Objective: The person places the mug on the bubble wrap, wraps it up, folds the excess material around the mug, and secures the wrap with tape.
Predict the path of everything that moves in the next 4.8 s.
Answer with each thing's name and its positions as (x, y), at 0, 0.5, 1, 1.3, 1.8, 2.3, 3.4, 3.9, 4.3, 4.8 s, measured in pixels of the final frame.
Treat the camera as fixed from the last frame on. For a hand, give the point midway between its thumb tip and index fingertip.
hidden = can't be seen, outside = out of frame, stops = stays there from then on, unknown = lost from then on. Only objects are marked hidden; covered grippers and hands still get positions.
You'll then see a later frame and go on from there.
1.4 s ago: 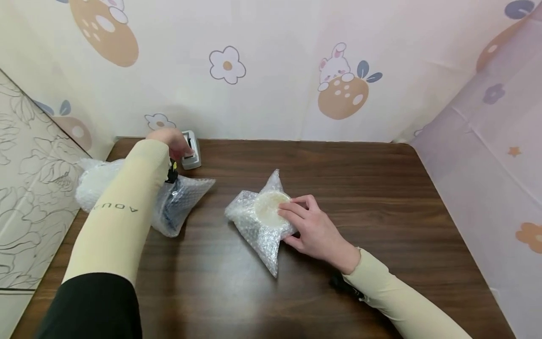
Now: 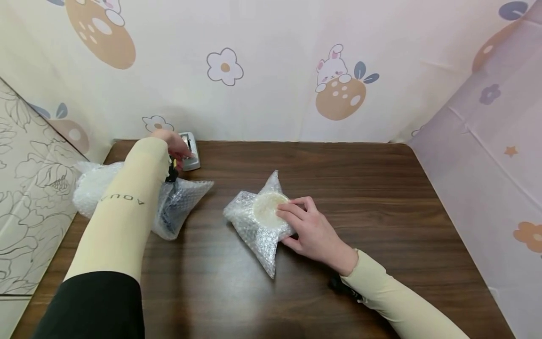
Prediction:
white tape dispenser: (190, 152) (188, 152) (189, 152) (193, 160) (193, 160) (193, 160) (201, 151) stops
left hand: (196, 158) (191, 148) (193, 152) (195, 156) (198, 156) (198, 159) (191, 162) (192, 168) unknown

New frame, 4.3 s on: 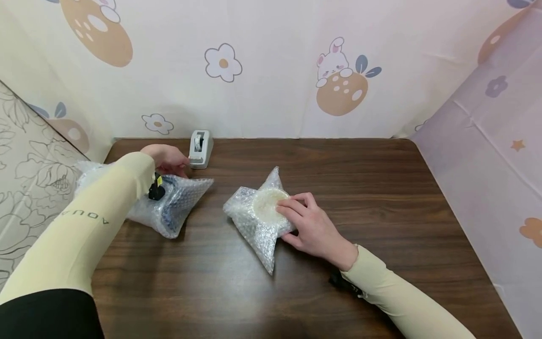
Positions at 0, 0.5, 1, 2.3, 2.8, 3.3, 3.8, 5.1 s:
strip of clear tape: (195, 162) (198, 161) (251, 194) (273, 202) (282, 201) (275, 203) (275, 201) (271, 195)
right hand: (287, 222) (286, 222) (286, 222) (285, 194) (301, 195) (288, 196) (284, 194) (278, 186)

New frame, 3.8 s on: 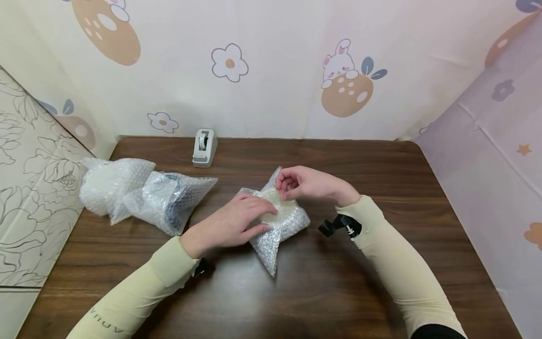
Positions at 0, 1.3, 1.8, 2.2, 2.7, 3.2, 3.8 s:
strip of clear tape: (279, 202) (276, 195) (276, 188) (276, 187) hidden hidden hidden
left hand: (282, 223) (284, 223) (284, 223) (285, 223) (288, 238) (290, 236) unknown
right hand: (289, 194) (282, 186) (283, 176) (287, 175) (306, 199) (306, 220) unknown

